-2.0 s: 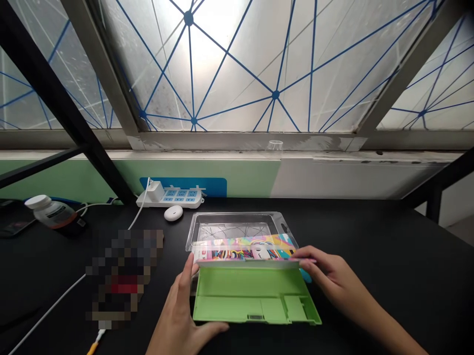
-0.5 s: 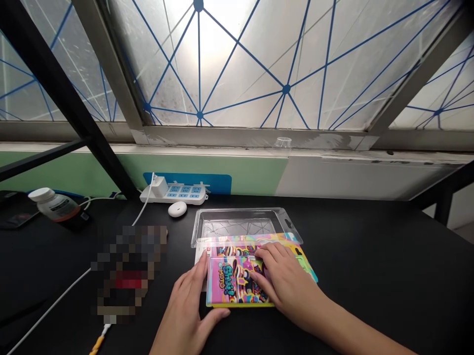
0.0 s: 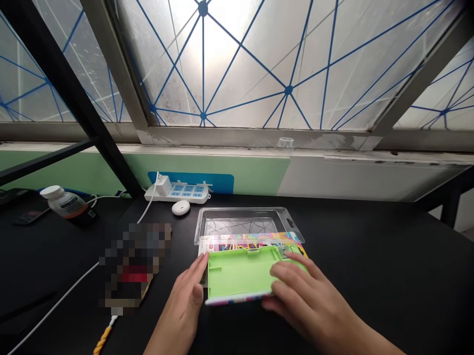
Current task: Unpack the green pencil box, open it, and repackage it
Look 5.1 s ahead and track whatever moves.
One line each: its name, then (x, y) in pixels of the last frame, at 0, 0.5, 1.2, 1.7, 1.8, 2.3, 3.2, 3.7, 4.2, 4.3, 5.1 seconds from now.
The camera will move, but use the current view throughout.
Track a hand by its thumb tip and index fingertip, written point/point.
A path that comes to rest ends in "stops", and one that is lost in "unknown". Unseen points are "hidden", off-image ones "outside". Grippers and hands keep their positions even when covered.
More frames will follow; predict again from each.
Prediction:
green pencil box with cartoon lids: (252, 276) (259, 275) (266, 259) (248, 224) (246, 225) (247, 225) (239, 219) (237, 220) (236, 236) (239, 234) (239, 238)
clear plastic blister tray: (247, 225) (247, 225) (247, 225) (247, 225) (247, 225) (250, 228) (241, 220) (238, 221) (234, 236) (236, 234) (238, 240)
colorful printed backing card: (248, 243) (248, 243) (248, 243) (248, 243) (248, 243) (254, 260) (281, 292) (277, 307) (325, 273) (328, 267) (351, 273)
left hand: (201, 284)/(206, 255) (211, 289)/(207, 253) (224, 277)/(207, 233) (225, 234)/(215, 215) (225, 233)/(215, 214) (233, 235)/(231, 216) (235, 225)/(229, 208) (235, 225)/(229, 208) (236, 229)/(229, 224) (238, 232)/(230, 225) (240, 236)/(234, 224)
right hand: (269, 300)/(269, 293) (316, 315)/(302, 263) (316, 279)/(313, 245) (282, 237)/(278, 215) (282, 238)/(275, 218) (268, 293)/(253, 267) (267, 265)/(272, 258) (266, 266)/(275, 259) (307, 233)/(319, 246) (309, 230)/(317, 240) (305, 233)/(308, 238)

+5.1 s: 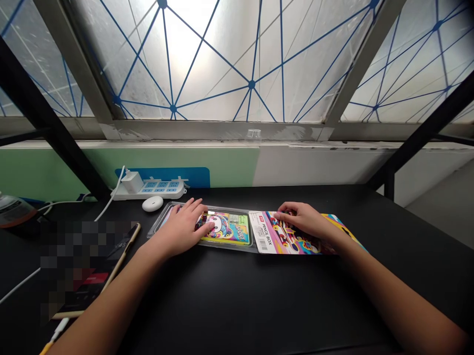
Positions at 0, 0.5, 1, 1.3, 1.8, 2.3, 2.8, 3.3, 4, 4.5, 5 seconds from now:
green pencil box with cartoon lids: (213, 226) (213, 225) (224, 231) (229, 235) (227, 233) (231, 232) (235, 232) (240, 231) (231, 229) (226, 230) (211, 233)
clear plastic blister tray: (213, 228) (213, 227) (222, 233) (231, 237) (228, 236) (232, 234) (237, 232) (241, 230) (231, 236) (227, 240) (207, 242)
colorful printed backing card: (305, 234) (315, 229) (294, 239) (296, 240) (292, 236) (237, 230) (244, 230) (242, 240) (239, 249) (230, 220) (235, 229)
left hand: (213, 223)/(209, 213) (213, 222)/(207, 214) (230, 228)/(225, 220) (210, 207)/(210, 202) (199, 198)/(202, 200) (196, 198)/(202, 202) (215, 218)/(211, 205) (218, 247)/(214, 239) (213, 252)/(215, 216) (207, 242)/(200, 228) (224, 255)/(211, 214)
right hand: (275, 214)/(279, 219) (282, 210)/(286, 212) (267, 217)/(273, 223) (269, 217)/(274, 223) (269, 224)/(270, 217) (210, 219)/(217, 214) (258, 223)/(264, 212) (268, 239)/(273, 239) (250, 246)/(245, 212) (253, 241)/(248, 226) (233, 270)/(224, 232)

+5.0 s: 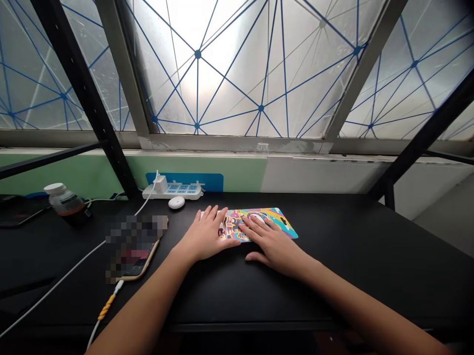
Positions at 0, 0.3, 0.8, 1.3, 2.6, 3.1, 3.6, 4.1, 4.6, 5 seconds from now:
green pencil box with cartoon lids: (229, 225) (221, 226) (228, 225) (235, 224) (243, 217) (245, 211) (251, 260) (257, 259) (255, 255) (250, 253)
clear plastic blister tray: (229, 228) (220, 228) (202, 217) (240, 225) (242, 217) stops
colorful printed backing card: (248, 225) (271, 225) (282, 227) (341, 241) (251, 252) stops
left hand: (241, 242)/(228, 211) (237, 241)/(225, 211) (245, 233)/(234, 208) (233, 227)/(228, 210) (235, 216)/(231, 207) (226, 218)/(227, 203) (225, 278)/(217, 239) (225, 277)/(205, 228) (222, 266)/(215, 243) (218, 259)/(210, 234)
right hand: (247, 256)/(239, 226) (277, 245)/(267, 225) (251, 245)/(241, 220) (317, 234)/(289, 214) (256, 221)/(257, 210) (268, 220)/(265, 212) (285, 285)/(279, 259) (290, 227)/(288, 238) (292, 258)/(286, 240) (273, 243)/(274, 235)

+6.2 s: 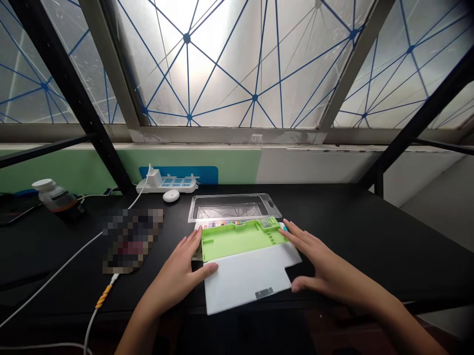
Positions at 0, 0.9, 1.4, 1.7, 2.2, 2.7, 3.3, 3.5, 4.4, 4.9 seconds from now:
green pencil box with cartoon lids: (244, 245) (242, 208) (235, 207) (234, 206) (223, 202) (221, 205) (220, 216) (219, 217) (222, 218) (227, 222)
clear plastic blister tray: (234, 207) (234, 207) (234, 207) (235, 203) (224, 200) (221, 203) (220, 213) (220, 214) (223, 215) (231, 217)
colorful printed backing card: (218, 224) (218, 224) (218, 224) (240, 240) (253, 243) (258, 253) (289, 217) (290, 219) (299, 220) (292, 225)
left hand: (213, 261)/(202, 227) (222, 221)/(201, 184) (218, 211)/(205, 197) (231, 204)/(220, 188) (229, 204)/(222, 191) (228, 204)/(224, 198) (234, 213)/(228, 210) (234, 214)/(229, 211) (237, 214)/(232, 212) (247, 209)/(246, 209)
right hand: (291, 284)/(279, 233) (271, 226)/(274, 199) (256, 213)/(255, 202) (249, 230)/(246, 220) (244, 253)/(237, 237) (249, 228)/(257, 228) (263, 205)/(265, 206) (260, 207)/(264, 211) (264, 208)/(270, 211) (257, 208)/(265, 212)

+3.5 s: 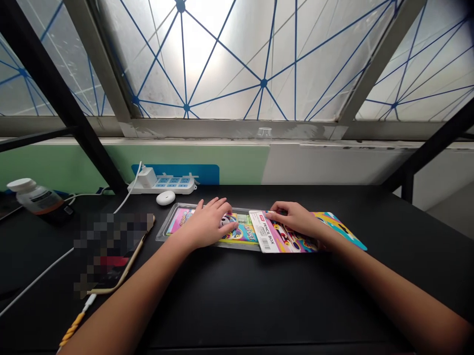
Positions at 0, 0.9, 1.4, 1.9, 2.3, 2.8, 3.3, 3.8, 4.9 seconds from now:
green pencil box with cartoon lids: (218, 226) (221, 228) (227, 234) (253, 236) (249, 231) (243, 226) (237, 220) (238, 217) hidden
clear plastic blister tray: (218, 228) (222, 230) (231, 235) (255, 238) (202, 252) (223, 235) (246, 216) (241, 222) hidden
colorful printed backing card: (305, 232) (317, 234) (307, 240) (317, 236) (270, 235) (256, 234) (237, 229) (240, 239) (248, 220)
left hand: (237, 223)/(231, 218) (240, 223)/(234, 220) (252, 219)/(250, 218) (229, 196)/(231, 202) (219, 190)/(228, 200) (234, 212)/(229, 200) (226, 199)/(223, 207) (238, 222)/(230, 202) (250, 244)/(242, 209)
right hand: (267, 215)/(272, 219) (272, 216)/(280, 219) (264, 216)/(273, 220) (291, 226)/(287, 215) (230, 227)/(234, 214) (264, 225)/(267, 215) (266, 226)/(263, 222) (253, 226)/(255, 208) (240, 248)/(234, 214)

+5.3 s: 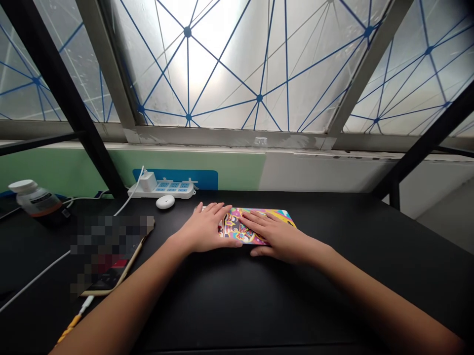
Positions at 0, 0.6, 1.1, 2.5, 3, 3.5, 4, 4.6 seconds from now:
green pencil box with cartoon lids: hidden hidden (223, 217) (232, 218) (227, 215) (232, 261) (240, 268) (239, 263)
clear plastic blister tray: hidden (194, 217) (219, 220) (231, 225) stops
colorful printed backing card: (250, 226) (290, 229) (336, 244) (239, 256) stops
left hand: (242, 244)/(234, 208) (244, 231)/(240, 202) (229, 220)/(222, 202) (227, 212)/(215, 205) (220, 212)/(211, 199) (203, 282)/(203, 250) (207, 289)/(188, 232) (197, 270)/(191, 249)
right hand: (253, 257)/(241, 219) (255, 251)/(246, 220) (317, 235)/(292, 214) (244, 225)/(246, 212) (248, 220)/(249, 208) (273, 278)/(260, 265) (273, 249)/(271, 246) (282, 272)/(277, 246)

